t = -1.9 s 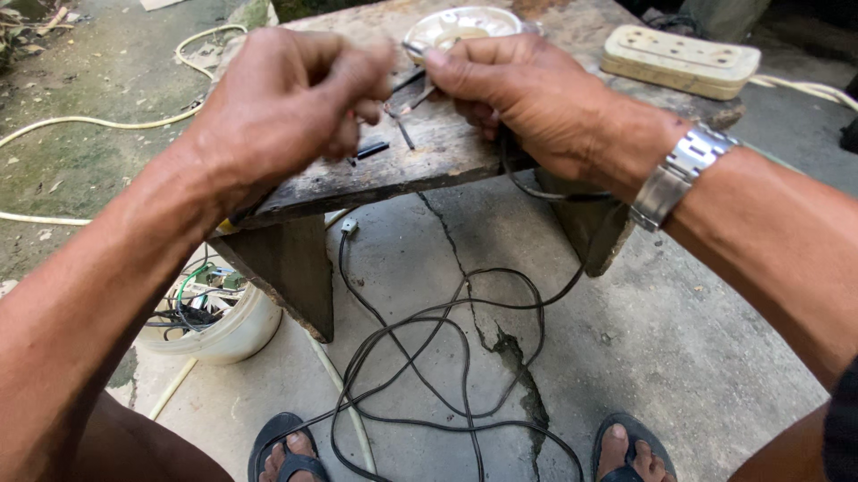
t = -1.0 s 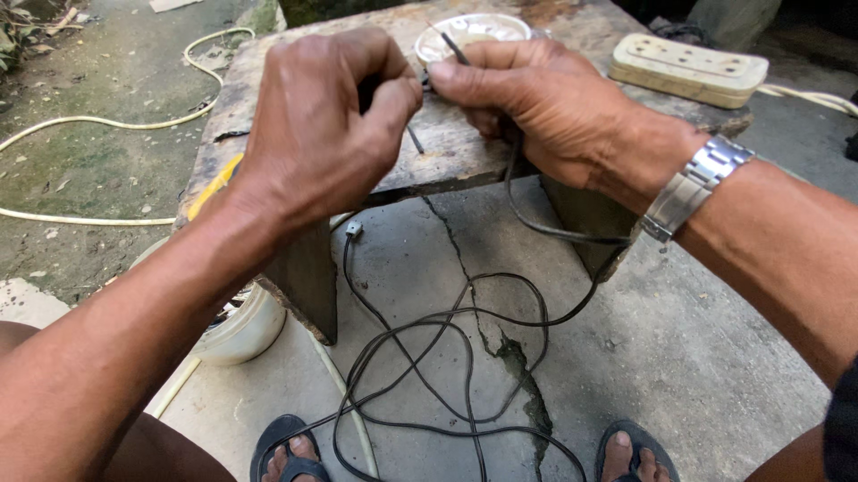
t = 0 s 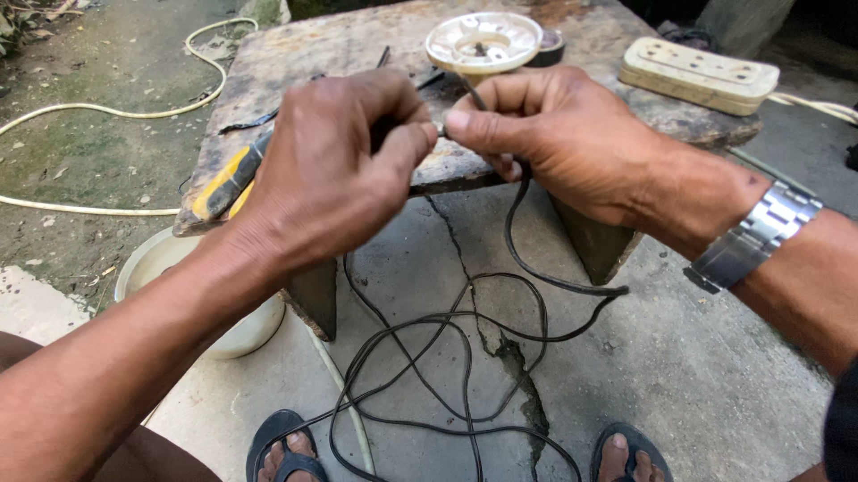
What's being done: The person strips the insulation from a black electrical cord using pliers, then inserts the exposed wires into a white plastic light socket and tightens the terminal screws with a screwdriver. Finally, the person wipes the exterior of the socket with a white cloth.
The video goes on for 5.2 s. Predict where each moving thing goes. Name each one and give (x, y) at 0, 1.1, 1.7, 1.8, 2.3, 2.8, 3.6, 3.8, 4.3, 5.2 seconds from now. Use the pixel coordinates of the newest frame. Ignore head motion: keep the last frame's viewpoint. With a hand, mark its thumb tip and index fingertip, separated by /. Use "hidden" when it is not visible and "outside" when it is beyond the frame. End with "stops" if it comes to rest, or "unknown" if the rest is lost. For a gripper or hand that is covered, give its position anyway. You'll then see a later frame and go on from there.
round white plastic light socket: (484, 43) (484, 43) (484, 43) (484, 43) (484, 43) (484, 43) (484, 43) (484, 43) (484, 43) (486, 26)
left hand: (410, 130)/(405, 155) (415, 132)/(411, 154) (433, 116)/(419, 116) (437, 115)/(419, 111) (418, 112)/(420, 158) (436, 111)/(413, 118) (417, 69)/(399, 139) (426, 109)/(410, 111) (431, 78)/(434, 133) (432, 37)/(438, 52)
right hand: (448, 130)/(462, 151) (453, 126)/(461, 145) (461, 119)/(462, 143) (459, 120)/(463, 145) (451, 125)/(454, 147) (464, 115)/(468, 145) (459, 107)/(465, 136) (460, 106)/(467, 135) (463, 97)/(467, 126) (558, 25)/(566, 61)

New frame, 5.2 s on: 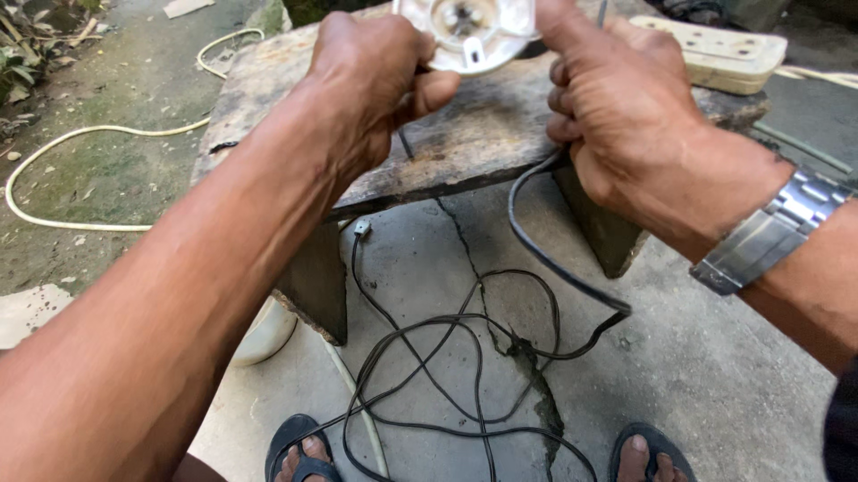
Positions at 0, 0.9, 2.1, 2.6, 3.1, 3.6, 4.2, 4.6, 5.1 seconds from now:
black electrical cord: (556, 270) (608, 222) (586, 247) (577, 250) (557, 267) (558, 267) (587, 243) (583, 249) (579, 249)
round white plastic light socket: (466, 23) (492, 29) (493, 38) (471, 38) (453, 55) (451, 57) (494, 40) (489, 43) (486, 43)
short black wire offcut: (405, 143) (405, 143) (405, 143) (405, 143) (405, 143) (405, 143) (405, 143) (401, 101) (396, 45)
left hand: (416, 38)/(425, 53) (286, 13)/(294, 52) (346, 35)/(361, 51) (390, 19)/(395, 27) (415, 25)/(423, 38) (411, 48)/(425, 56) (392, 86)/(401, 100) (368, 104)/(383, 113) (385, 45)/(388, 70)
right hand: (540, 16)/(551, 52) outside/(542, 10) (524, 44)/(529, 38) (504, 40)/(527, 40) (476, 52)/(488, 56) (481, 55)/(483, 46) (531, 33)/(552, 27) (523, 46)/(538, 19) (519, 46)/(524, 42)

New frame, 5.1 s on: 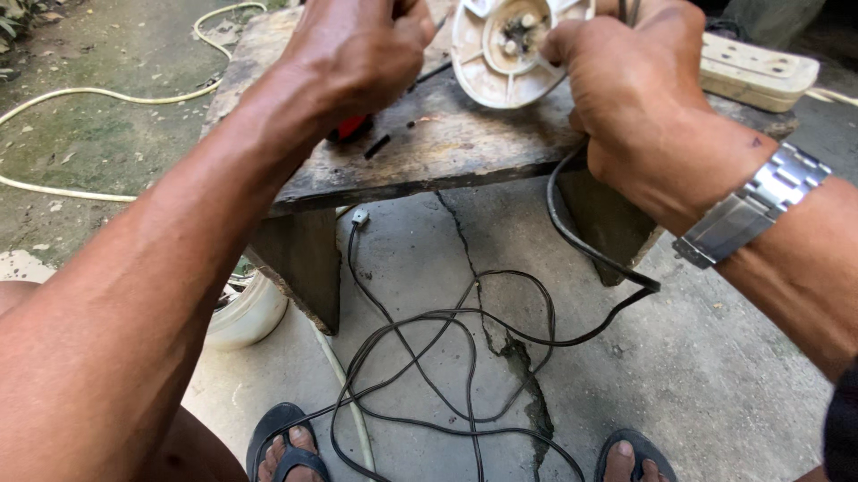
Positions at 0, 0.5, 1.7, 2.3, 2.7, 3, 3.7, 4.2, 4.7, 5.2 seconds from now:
black electrical cord: (593, 252) (585, 258) (576, 271) (574, 275) (582, 274) (576, 280) stops
round white plastic light socket: (517, 35) (506, 42) (501, 55) (490, 61) (492, 65) (495, 71) (501, 67) (497, 70) stops
short black wire offcut: (440, 23) hidden (485, 58) hidden hidden hidden hidden hidden hidden hidden
left hand: (412, 28)/(413, 54) (457, 32)/(469, 47) (452, 57)/(466, 54) (432, 76)/(454, 81) (441, 82)/(450, 88) (443, 81)/(455, 90) (475, 62)/(472, 72) (455, 60)/(471, 70) (453, 63)/(473, 78) (472, 67)/(478, 71)
right hand: (552, 40)/(557, 37) (541, 46)/(551, 44) (521, 67)/(516, 53) (510, 81)/(514, 51) (489, 96)/(496, 69) (490, 101)/(497, 66) (495, 98)/(504, 60) (495, 97)/(499, 62) (493, 101)/(496, 62) (486, 103)/(496, 64)

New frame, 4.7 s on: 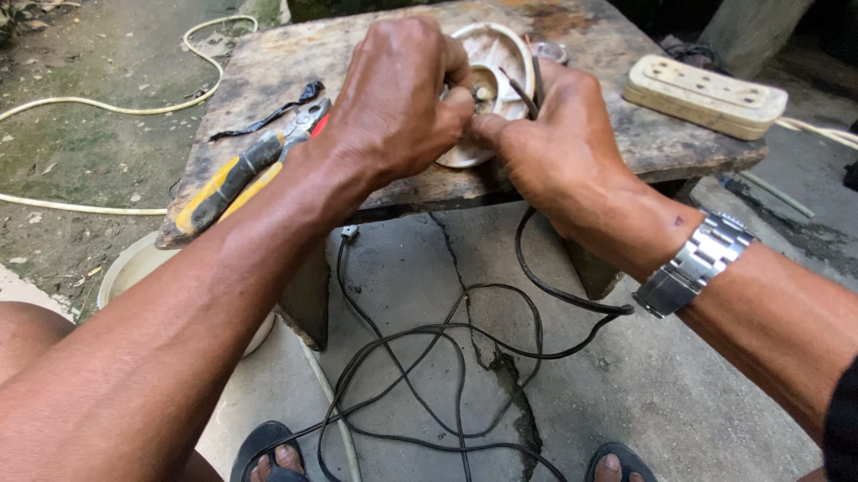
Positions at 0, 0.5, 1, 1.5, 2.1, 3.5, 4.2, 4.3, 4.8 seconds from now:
black electrical cord: (560, 295) (559, 294) (557, 296) (559, 288) (569, 272) (559, 265) (562, 266) (562, 272) (567, 261)
round white plastic light socket: (483, 94) (478, 94) (477, 94) (506, 76) (508, 67) (506, 56) (510, 26) (512, 31) (525, 26)
red-handled screwdriver: (320, 126) (320, 126) (320, 126) (320, 126) outside (290, 193) (280, 210) stops
short black wire offcut: hidden hidden (454, 97) (422, 140) (422, 140) hidden hidden hidden hidden
left hand: (440, 87)/(459, 101) (458, 91)/(464, 95) (426, 67)/(433, 77) (359, 67)/(386, 75) (368, 31)/(384, 41) (458, 86)/(455, 93) (451, 88)/(459, 74) (470, 91)/(463, 78) (457, 83)/(474, 75)
right hand: (478, 125)/(481, 88) (472, 127)/(481, 90) (480, 120)/(481, 90) (507, 103)/(518, 58) (514, 97)/(520, 55) (512, 90)/(513, 48) (501, 69)/(500, 55) (502, 76)/(501, 53) (506, 46)/(509, 29)

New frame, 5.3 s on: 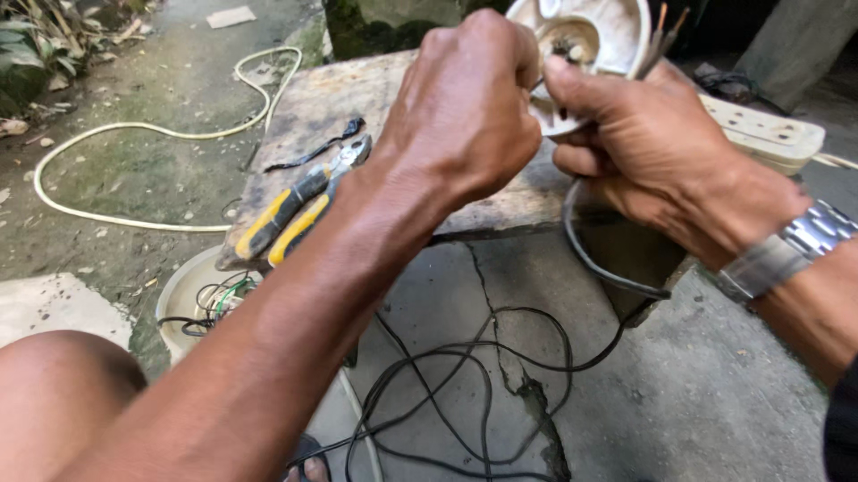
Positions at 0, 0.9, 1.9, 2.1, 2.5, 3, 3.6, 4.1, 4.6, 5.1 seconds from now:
black electrical cord: (603, 273) (603, 285) (633, 270) (593, 285) (622, 254) (613, 269) (602, 276) (644, 252) (631, 269) (639, 263)
round white plastic light socket: (572, 51) (571, 61) (567, 69) (562, 49) (577, 32) (581, 31) (572, 43) (588, 44) (566, 59) (575, 62)
red-handled screwdriver: (536, 83) hidden (531, 97) (551, 60) (532, 65) hidden hidden (521, 37) (263, 178) (301, 184)
left hand: (494, 95)/(523, 92) (518, 130)/(534, 124) (488, 109)/(521, 109) (518, 108)/(523, 97) (488, 89)/(514, 99) (547, 61)/(533, 65) (536, 82)/(527, 62) (473, 61)/(500, 72) (458, 69)/(477, 80) (460, 85)/(485, 98)
right hand: (542, 47)/(533, 53) (547, 87)/(545, 52) (552, 89)/(546, 74) (544, 89)/(543, 82) (564, 39)/(546, 44) (549, 50)/(530, 37) (537, 83)/(535, 36) (588, 55)/(573, 49) (566, 81)/(552, 64) (559, 90)/(545, 73)

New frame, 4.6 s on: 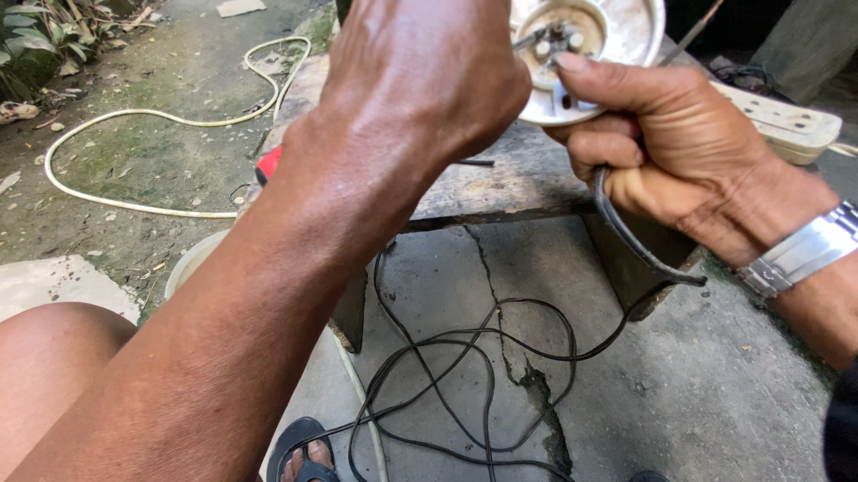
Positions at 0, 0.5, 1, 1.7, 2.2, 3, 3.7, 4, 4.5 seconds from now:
black electrical cord: (641, 253) (649, 248) (655, 235) (649, 232) (641, 231) (653, 235) (651, 243) (643, 280) (639, 292)
round white plastic light socket: (576, 40) (585, 44) (580, 28) (595, 20) (601, 13) (615, 36) (577, 44) (517, 124) (510, 121)
red-handled screwdriver: (272, 163) (310, 170) (510, 33) (541, 77) (551, 11) (391, 152) (385, 153) hidden hidden
left hand: (467, 53)/(486, 65) (468, 70)/(494, 83) (485, 57)/(489, 65) (500, 95)/(528, 87) (524, 38)/(542, 59) (480, 120)/(489, 112) outside/(535, 10) (472, 54)/(491, 72) (463, 73)/(483, 81)
right hand: (577, 63)/(562, 47) (569, 72)/(555, 56) outside outside/(594, 12) outside/(604, 3) (649, 19)/(602, 7) (596, 4)/(572, 31) (541, 91)/(557, 99) (526, 86)/(553, 96)

